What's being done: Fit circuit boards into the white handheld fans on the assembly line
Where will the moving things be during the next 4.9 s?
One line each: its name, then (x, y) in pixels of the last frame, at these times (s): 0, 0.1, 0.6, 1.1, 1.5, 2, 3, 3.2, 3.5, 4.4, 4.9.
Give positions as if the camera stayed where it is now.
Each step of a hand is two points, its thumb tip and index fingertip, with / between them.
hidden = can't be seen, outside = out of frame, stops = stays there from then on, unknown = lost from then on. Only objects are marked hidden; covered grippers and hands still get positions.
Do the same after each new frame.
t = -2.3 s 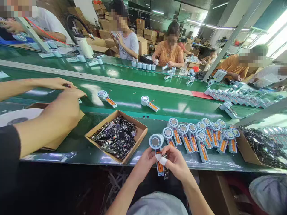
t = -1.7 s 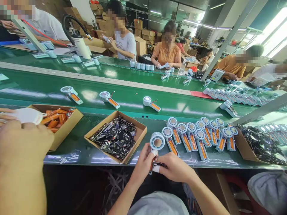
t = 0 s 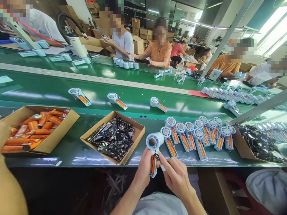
white handheld fan with orange battery: (154, 152) (153, 150) (153, 145) (153, 138) stops
black circuit board: (159, 159) (160, 157) (156, 154) (154, 145) (144, 144) stops
white handheld fan with orange battery: (169, 140) (169, 140) (169, 140) (169, 140) (169, 140) (169, 140) (164, 150) (163, 150) (164, 149) stops
black circuit board: hidden hidden hidden hidden hidden (155, 149) (152, 154) (152, 152) (152, 155) (155, 152) (157, 154)
left hand: (156, 148)/(156, 150) (155, 148)/(156, 148) (155, 147)/(153, 142) (126, 137)/(132, 135) (127, 125)/(130, 129) (152, 138)/(153, 139) (159, 152)/(158, 154) (159, 152)/(156, 158) (157, 151)/(157, 158) (154, 155)/(158, 159) (157, 153)/(160, 159)
right hand: (167, 166)/(160, 153) (167, 163)/(161, 150) (161, 162)/(154, 144) (151, 156)/(156, 138) (162, 156)/(162, 139) (173, 139)/(170, 138) (163, 155)/(158, 149) (164, 156)/(157, 151) (162, 155)/(156, 154) (163, 151)/(158, 153) (165, 151)/(159, 150)

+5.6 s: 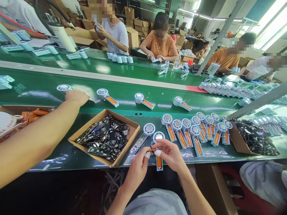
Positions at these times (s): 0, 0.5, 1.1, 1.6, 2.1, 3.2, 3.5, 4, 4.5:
left hand: (148, 154)/(153, 153) (148, 154)/(153, 154) (153, 153)/(154, 157) (149, 154)/(151, 147) (151, 154)/(154, 148) (148, 157)/(155, 145) (142, 164)/(157, 152) (146, 156)/(149, 147) (148, 155)/(150, 148)
right hand: (157, 152)/(155, 142) (158, 151)/(150, 152) (158, 154)/(149, 150) (158, 148)/(153, 149) (161, 149)/(155, 150) (166, 155)/(163, 157) (160, 146)/(157, 146) (157, 152)/(153, 148) (158, 152)/(153, 151)

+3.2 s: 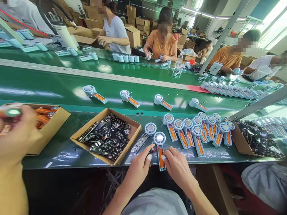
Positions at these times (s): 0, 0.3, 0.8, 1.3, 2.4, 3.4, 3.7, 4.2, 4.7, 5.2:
black circuit board: (151, 152) (151, 155) (147, 152) (148, 153) (153, 152) (156, 151) (169, 166) (175, 154) (163, 159) (163, 158)
left hand: (148, 157)/(155, 145) (142, 163)/(158, 152) (147, 156)/(149, 147) (148, 155)/(150, 147) (150, 157)/(155, 150) (151, 151)/(158, 150) (159, 156)/(159, 151) (158, 149)/(159, 148) (156, 150)/(160, 149) (159, 151)/(161, 149)
right hand: (166, 154)/(163, 157) (160, 146)/(157, 146) (157, 152)/(153, 148) (158, 152)/(153, 151) (159, 149)/(157, 152) (158, 149)/(156, 148) (163, 154)/(161, 153) (171, 152)/(168, 150) (158, 160)/(165, 175) (162, 158)/(162, 164)

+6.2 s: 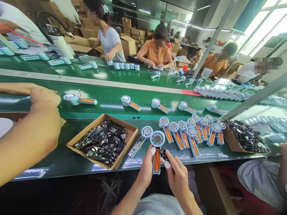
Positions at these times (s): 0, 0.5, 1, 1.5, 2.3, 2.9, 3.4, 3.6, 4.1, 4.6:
white handheld fan with orange battery: (141, 140) (141, 140) (142, 140) (154, 126) (184, 100) stops
black circuit board: (137, 146) (137, 146) (140, 146) (158, 132) (187, 102) stops
white handheld fan with orange battery: (157, 149) (160, 147) (157, 143) (162, 122) (189, 97) stops
black circuit board: (164, 155) (161, 152) (158, 147) (165, 128) (190, 101) stops
white handheld fan with orange battery: (130, 103) (130, 103) (130, 103) (130, 103) (130, 103) (137, 102) (155, 142) (157, 142) (152, 141) (153, 146)
white handheld fan with orange battery: (159, 106) (159, 106) (159, 106) (159, 106) (170, 102) (147, 104) (164, 136) stops
black circuit board: hidden hidden hidden hidden hidden hidden hidden (121, 134) (139, 156) (135, 154)
left hand: (157, 147)/(159, 147) (160, 148)/(160, 144) (144, 144)/(146, 142) (137, 148)/(142, 143) (146, 149)/(149, 148) (121, 139)/(125, 134) (118, 144)/(124, 145) (119, 131)/(120, 132) (135, 150)/(139, 149) (141, 154)/(141, 154)
right hand: (169, 162)/(165, 149) (164, 162)/(159, 145) (157, 157)/(155, 149) (159, 132)/(159, 129) (166, 111)/(168, 110) (142, 112)/(145, 112) (159, 151)/(159, 144) (165, 155)/(159, 152) (154, 148)/(149, 149) (156, 147)/(150, 147)

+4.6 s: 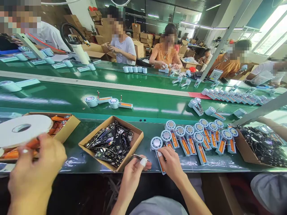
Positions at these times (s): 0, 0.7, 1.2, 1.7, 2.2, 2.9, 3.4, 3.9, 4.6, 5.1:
black circuit board: (141, 158) (146, 158) (148, 158) (150, 158) (150, 157) (148, 157) (147, 158) (145, 163) stops
left hand: (146, 159)/(147, 158) (145, 161)/(149, 157) (148, 157)/(149, 164) (147, 162)/(152, 162) (148, 159)/(152, 163) (146, 159)/(151, 157) (149, 159)/(148, 150) (148, 161)/(152, 155) stops
right hand: (162, 152)/(156, 151) (160, 155)/(155, 156) (157, 155)/(152, 156) (155, 156)/(150, 157) (156, 156)/(151, 156) (156, 156)/(150, 156) (158, 155)/(152, 155) (157, 155)/(154, 159) (155, 152)/(149, 154) (154, 154)/(149, 156)

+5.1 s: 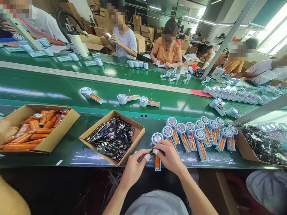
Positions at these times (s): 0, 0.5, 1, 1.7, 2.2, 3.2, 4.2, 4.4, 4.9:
white handheld fan with orange battery: (157, 150) (158, 149) (158, 149) (157, 148) (157, 148) (152, 145) (158, 147) (158, 148) (158, 145)
black circuit board: (145, 155) (145, 154) (148, 151) (145, 158) (144, 153) (167, 147) (165, 158) (167, 154) (165, 157)
left hand: (149, 154)/(152, 152) (145, 155)/(149, 144) (144, 157)/(150, 144) (147, 156)/(151, 150) (148, 153)/(152, 149) (155, 146)/(154, 145) (158, 150)/(159, 144) (156, 149)/(159, 149) (157, 148)/(158, 142)
right hand: (155, 149)/(150, 151) (160, 155)/(154, 158) (156, 147)/(153, 148) (155, 149)/(150, 151) (154, 148)/(149, 148) (162, 149)/(162, 140) (164, 150)/(168, 164) (164, 156)/(163, 159) (165, 157)/(164, 144)

